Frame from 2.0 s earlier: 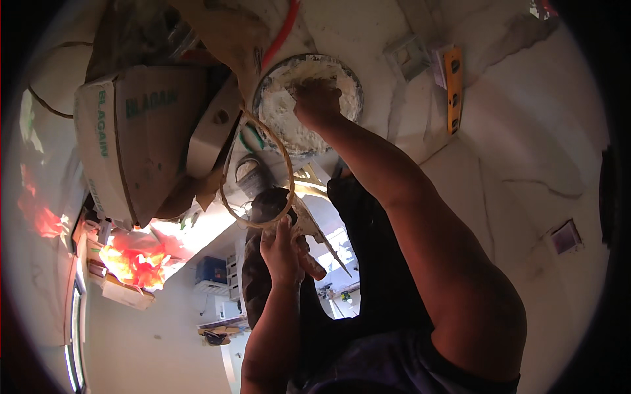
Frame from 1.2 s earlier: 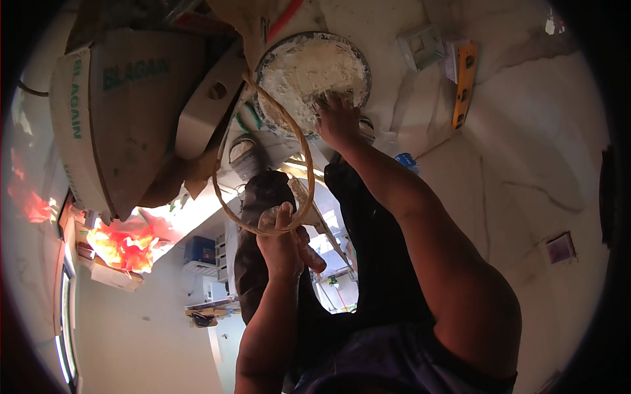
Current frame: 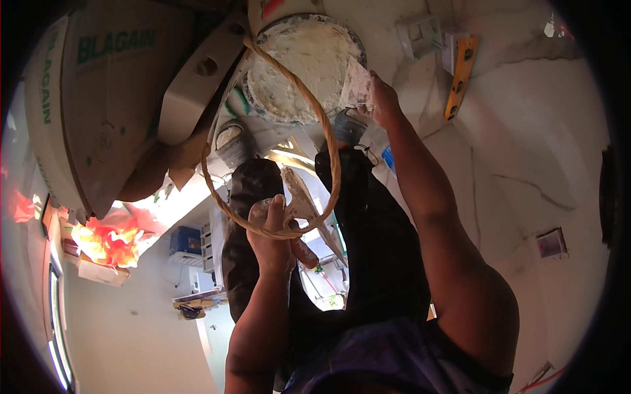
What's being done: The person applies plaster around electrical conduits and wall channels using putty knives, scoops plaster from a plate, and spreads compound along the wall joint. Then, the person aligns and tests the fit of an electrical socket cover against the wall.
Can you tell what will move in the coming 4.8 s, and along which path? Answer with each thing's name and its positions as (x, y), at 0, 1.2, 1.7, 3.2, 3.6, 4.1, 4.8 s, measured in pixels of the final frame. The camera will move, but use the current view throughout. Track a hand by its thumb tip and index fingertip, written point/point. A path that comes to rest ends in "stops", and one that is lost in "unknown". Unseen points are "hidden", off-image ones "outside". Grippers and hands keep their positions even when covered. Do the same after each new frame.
rectangular plastering trowel with orange handle: (308, 211) (301, 207) (303, 207) (304, 206) (308, 206) (312, 205) (320, 203)
plaster-covered putty knife: (356, 85) (339, 110) (340, 93) (326, 62) (313, 63) (271, 65) (315, 55)
right hand: (371, 72)/(364, 77) (335, 123)/(337, 123) (342, 92)/(349, 92) (334, 82)/(336, 67) (326, 75)/(320, 56) (281, 77)/(270, 68) (325, 69)/(308, 52)

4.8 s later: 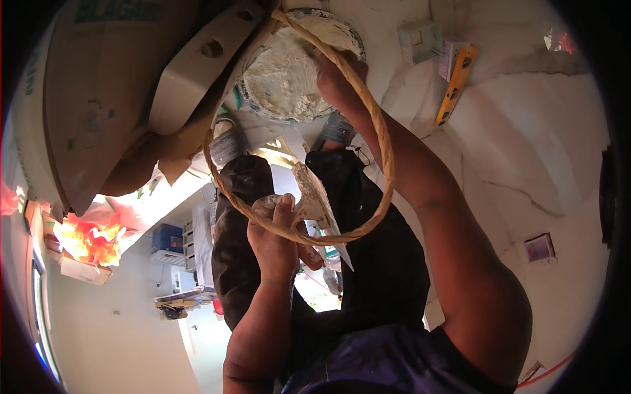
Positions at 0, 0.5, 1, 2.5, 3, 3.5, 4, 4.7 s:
rectangular plastering trowel with orange handle: (317, 204) (316, 205) (321, 206) (324, 204) (328, 204) (332, 214) stops
plaster-covered putty knife: (315, 51) (318, 40) (318, 45) (290, 76) (289, 88) (330, 107) (305, 90) (303, 107)
left hand: (284, 196)/(286, 204) (286, 195)/(286, 203) (290, 193)/(288, 200) (294, 196)/(293, 199) (300, 196)/(296, 199) (301, 199)/(302, 202) (304, 199)/(302, 207) (299, 200)/(298, 202)
right hand: (325, 67)/(309, 48) (322, 59)/(323, 38) (324, 64)/(314, 45) (302, 83)/(289, 70) (303, 99)/(286, 85) (340, 115)/(337, 111) (323, 90)/(317, 84) (316, 117)/(306, 101)

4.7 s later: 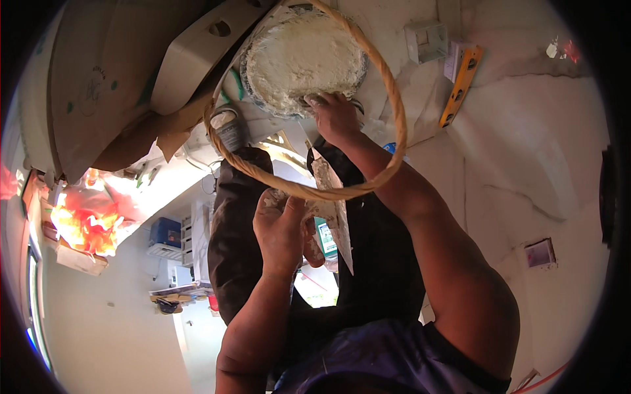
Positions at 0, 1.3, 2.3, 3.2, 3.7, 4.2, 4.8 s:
rectangular plastering trowel with orange handle: (329, 205) (334, 209) (328, 200) (328, 200) (325, 199) (318, 197) (338, 292)
plaster-covered putty knife: (307, 100) (303, 91) (315, 78) (324, 108) (319, 106) (326, 94) (469, 226)
left hand: (299, 190)/(298, 192) (305, 188)/(303, 194) (295, 187)/(293, 196) (296, 189)/(296, 198) (291, 188)/(291, 197) (282, 187)/(286, 195) (249, 286)/(323, 234)
right hand: (319, 111)/(310, 95) (316, 94)/(313, 88) (315, 95)/(316, 81) (333, 121)/(325, 106) (331, 112)/(328, 110) (324, 89)/(320, 89) (501, 220)/(478, 198)

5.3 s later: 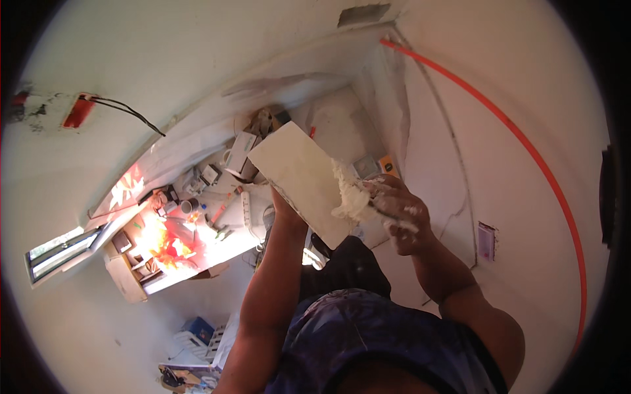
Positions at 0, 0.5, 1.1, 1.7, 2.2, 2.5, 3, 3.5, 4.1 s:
rectangular plastering trowel with orange handle: (304, 183) (328, 179) (309, 191) (283, 184) (303, 182) (299, 185) (305, 185) (289, 172) (294, 166)
plaster-covered putty knife: (355, 195) (391, 207) (398, 208) (445, 172) (389, 222) (384, 223) (388, 187) (465, 160) (392, 219)
left hand: (276, 164)/(301, 148) (296, 157)/(335, 138) (268, 164)/(314, 137) (244, 147)/(293, 120) (260, 142)/(309, 120) (259, 147)/(306, 125) (262, 143)/(310, 122) (244, 142)/(290, 118) (257, 131)/(304, 118)
right hand: (379, 226)/(373, 202) (399, 249)/(394, 226) (421, 244)/(404, 221) (469, 220)/(469, 186) (399, 190)/(367, 170) (390, 197)/(371, 183) (409, 168)/(396, 157) (485, 189)/(487, 173) (402, 240)/(398, 211)

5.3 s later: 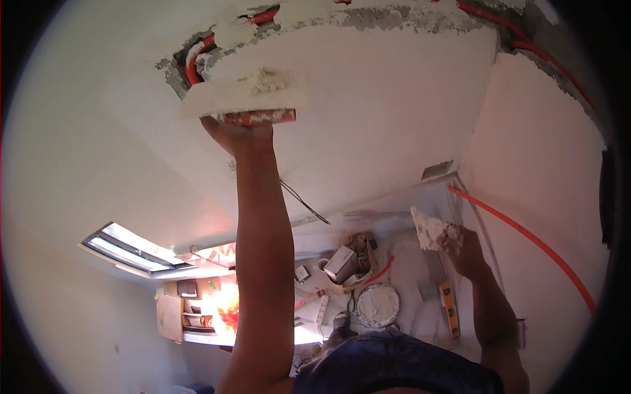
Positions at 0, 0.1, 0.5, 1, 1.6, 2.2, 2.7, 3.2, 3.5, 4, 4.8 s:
rectangular plastering trowel with orange handle: (245, 99) (240, 72) (252, 47) (253, 50) (252, 55) (257, 57) (280, 82) (274, 115) (260, 140) (245, 159) (226, 171)
plaster-covered putty knife: (432, 230) (435, 195) (359, 4) (264, 3) (265, 10) (269, 13) (267, 22) (265, 31) (348, 24) (344, 21) (306, 92)
left hand: (204, 108)/(221, 84) (196, 87)/(213, 63) (207, 69)/(224, 50) (211, 74)/(239, 57) (211, 76)/(240, 56) (217, 80)/(235, 66) (238, 94)/(259, 75) (234, 123)/(250, 101) (225, 146)/(239, 126) (211, 164)/(223, 142) (195, 170)/(208, 148)
right hand: (441, 241)/(443, 233) (443, 213)/(443, 203) (390, 3)/outside (276, 8)/outside outside (279, 6)/outside outside (267, 21)/outside (344, 6)/outside (350, 13)/outside (317, 102)/(319, 94)

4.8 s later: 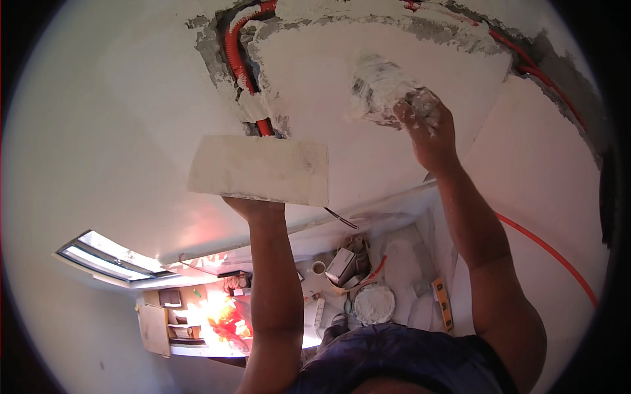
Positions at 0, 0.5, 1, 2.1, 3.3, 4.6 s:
rectangular plastering trowel with orange handle: (260, 170) (302, 160) (341, 167) (265, 284) (346, 302) (378, 298)
plaster-covered putty knife: (385, 92) (374, 173) (448, 147) (403, 150) (419, 321) (390, 309)
left hand: (218, 168)/(237, 140) (265, 145)/(288, 123) (304, 143)/(326, 126) (245, 269)/(262, 256) (336, 290)/(338, 287) (378, 302)/(371, 306)
right hand: (400, 105)/(396, 96) (393, 186)/(387, 170) (453, 168)/(451, 151) (409, 146)/(406, 138) (420, 317)/(420, 320) (387, 313)/(386, 316)

